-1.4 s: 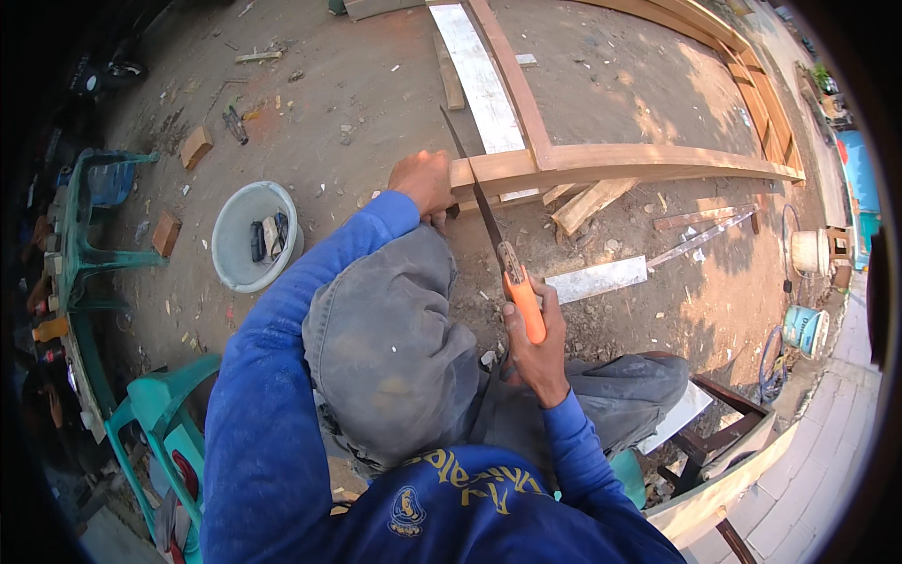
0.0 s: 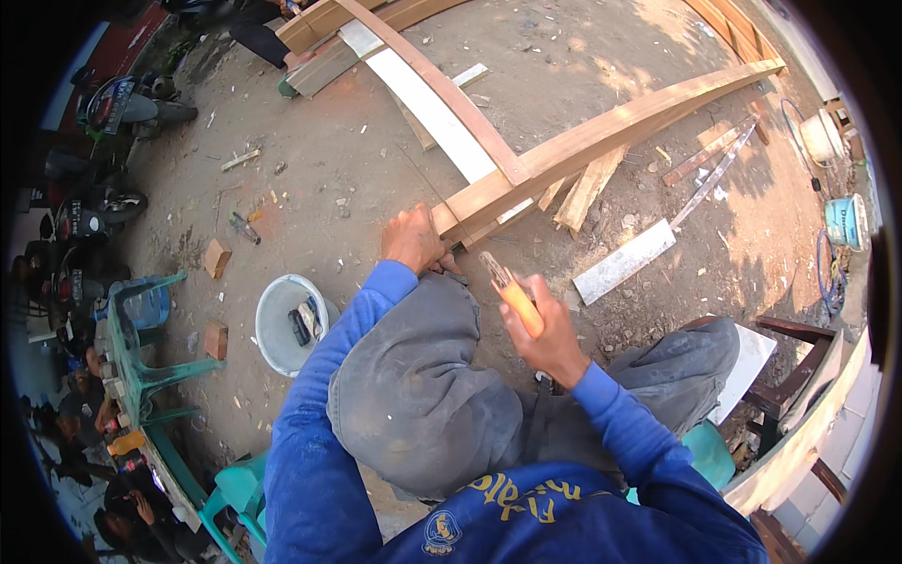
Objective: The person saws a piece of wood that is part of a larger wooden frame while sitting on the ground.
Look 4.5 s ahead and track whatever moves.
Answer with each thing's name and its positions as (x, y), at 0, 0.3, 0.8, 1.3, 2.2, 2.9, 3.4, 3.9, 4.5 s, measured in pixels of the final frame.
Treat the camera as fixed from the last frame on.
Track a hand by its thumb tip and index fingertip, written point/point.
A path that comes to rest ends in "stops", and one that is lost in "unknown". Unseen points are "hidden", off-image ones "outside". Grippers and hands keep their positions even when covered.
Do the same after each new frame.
orange-handled hand saw: (490, 265) (512, 313) (477, 265) (464, 241) (495, 265) (463, 226) (479, 239) (520, 306) (535, 312)
right hand: (508, 310)/(515, 282) (536, 367)/(541, 331) (503, 312)/(512, 287) (486, 283)/(495, 257) (518, 311)/(525, 282) (487, 269)/(495, 240) (498, 288)/(505, 258) (549, 361)/(556, 332) (563, 371)/(567, 344)

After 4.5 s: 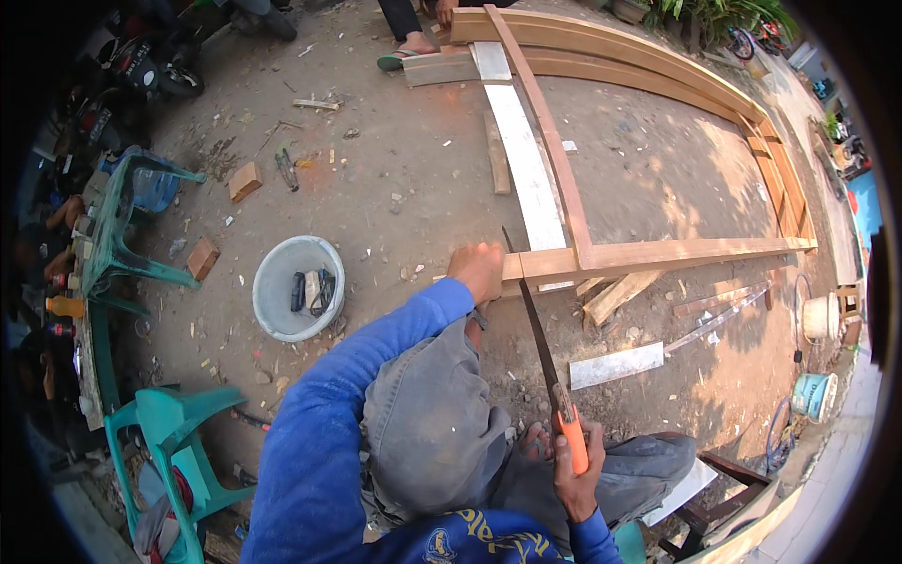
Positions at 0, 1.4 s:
orange-handled hand saw: (555, 381) (527, 266)
right hand: (560, 438)/(570, 417) (529, 313)/(542, 295)

